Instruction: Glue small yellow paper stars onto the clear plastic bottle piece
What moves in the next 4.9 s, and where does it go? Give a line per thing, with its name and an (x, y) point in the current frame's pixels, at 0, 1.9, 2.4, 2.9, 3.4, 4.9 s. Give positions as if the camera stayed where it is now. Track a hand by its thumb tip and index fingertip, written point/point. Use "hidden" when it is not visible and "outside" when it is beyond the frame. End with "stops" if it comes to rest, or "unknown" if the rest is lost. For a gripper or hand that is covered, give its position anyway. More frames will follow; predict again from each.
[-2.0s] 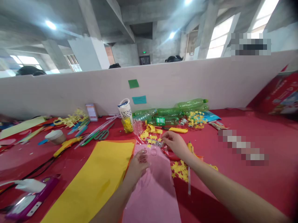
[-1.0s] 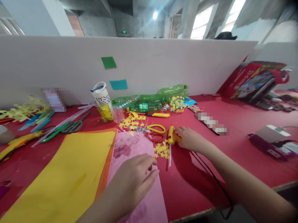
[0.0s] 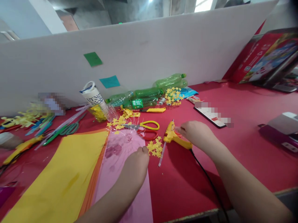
yellow hot glue gun: (171, 134) (167, 137) (166, 148) (167, 149) (167, 149) (172, 132)
left hand: (142, 157)/(146, 158) (139, 149)/(140, 155) (125, 140)/(128, 142) (126, 141)/(129, 143) (126, 141)/(129, 143) (130, 139)/(130, 145)
right hand: (179, 130)/(183, 134) (153, 146)/(152, 142) (159, 158)/(155, 150) (158, 157)/(160, 149) (157, 157)/(162, 147) (159, 137)/(159, 136)

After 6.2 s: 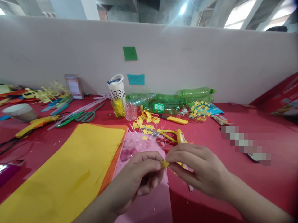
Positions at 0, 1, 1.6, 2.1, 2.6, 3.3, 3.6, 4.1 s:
small yellow paper star: (165, 164) hidden (154, 149) (153, 149) (151, 147) (152, 145) (151, 149) (150, 146)
left hand: (163, 164)/(160, 172) (148, 148)/(150, 147) (149, 151)/(154, 150) (150, 151)/(154, 152) (151, 148)/(152, 151) (149, 149)/(152, 149) (148, 152)/(151, 149) (143, 148)/(141, 152)
right hand: (171, 166)/(167, 167) (163, 152)/(160, 155) (158, 149)/(158, 150) (158, 149)/(158, 149) (159, 153)/(152, 147) (162, 149)/(156, 144) (166, 147)/(159, 143) (174, 145)/(175, 150)

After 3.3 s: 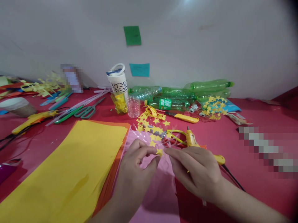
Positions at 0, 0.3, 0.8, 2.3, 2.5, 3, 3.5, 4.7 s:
yellow hot glue gun: (192, 141) (192, 141) (192, 141) (192, 141) (192, 141) (192, 141) (193, 147) (257, 212)
small yellow paper star: (160, 152) (158, 155) (157, 155) (154, 156) stops
small yellow paper star: hidden hidden hidden hidden hidden (198, 205) (165, 163) (171, 168)
left hand: (155, 155)/(159, 155) (155, 159)/(157, 156) (148, 157)/(146, 162) (173, 193)/(180, 203) (176, 195)/(182, 200) (200, 211)/outside (164, 171)/(165, 178) (167, 172)/(168, 185)
right hand: (173, 159)/(165, 152) (178, 158)/(169, 151) (187, 152)/(187, 158) (193, 162)/(190, 164) (203, 166)/(198, 168) (215, 196)/(205, 191) (211, 160)/(201, 150) (228, 209)/(221, 190)

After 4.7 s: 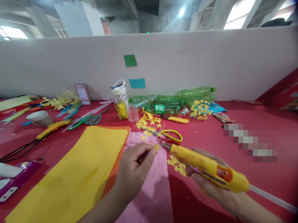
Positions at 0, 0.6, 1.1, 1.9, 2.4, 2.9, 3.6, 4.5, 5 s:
yellow hot glue gun: (207, 167) hidden hidden (191, 140) (183, 136) (172, 131) stops
small yellow paper star: (156, 148) (156, 150) (156, 149) (137, 134) (146, 141) (153, 152) (158, 149) stops
left hand: (154, 150)/(154, 159) (154, 151)/(156, 160) (154, 151)/(156, 160) (136, 138)/(137, 142) (144, 142)/(145, 148) (150, 152)/(149, 160) (149, 147)/(153, 145) (150, 151)/(154, 153) (151, 149)/(154, 154)

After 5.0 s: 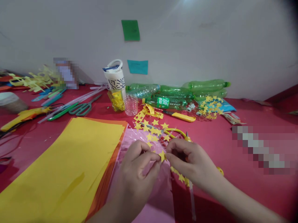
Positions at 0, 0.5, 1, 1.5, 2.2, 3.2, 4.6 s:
small yellow paper star: (162, 156) (160, 154) (161, 155) (156, 151) stops
left hand: (155, 159)/(159, 166) (155, 158)/(158, 166) (156, 157)/(159, 164) (152, 154)/(155, 154) (144, 158)/(145, 157) (157, 176)/(168, 173) (175, 197)/(183, 211)
right hand: (168, 155)/(170, 159) (170, 162)/(161, 159) (169, 164)/(160, 158) (177, 153)/(168, 150) (184, 146)/(183, 149) (173, 169)/(178, 174) (201, 201)/(196, 204)

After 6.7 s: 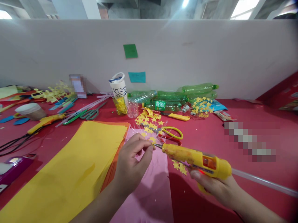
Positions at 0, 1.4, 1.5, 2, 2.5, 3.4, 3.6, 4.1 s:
yellow hot glue gun: (196, 160) (190, 143) (189, 143) (184, 141) stops
small yellow paper star: (153, 139) (153, 139) (153, 139) (153, 139) (153, 139) (155, 143) (155, 144) (155, 146)
small yellow paper star: (153, 142) (155, 149) (156, 149) (160, 158) (162, 149) (163, 138) (163, 140) (162, 141)
left hand: (151, 146)/(154, 153) (149, 150)/(153, 159) (152, 151)/(154, 160) (156, 158)/(156, 166) (151, 150)/(154, 151) (158, 141)/(158, 139) (156, 141)/(159, 141) (156, 142)/(161, 141)
right hand: (189, 173)/(185, 161) (203, 150)/(194, 145) (205, 151)/(193, 146) (174, 163)/(168, 166) (176, 140)/(174, 145) (169, 139)/(166, 139) stops

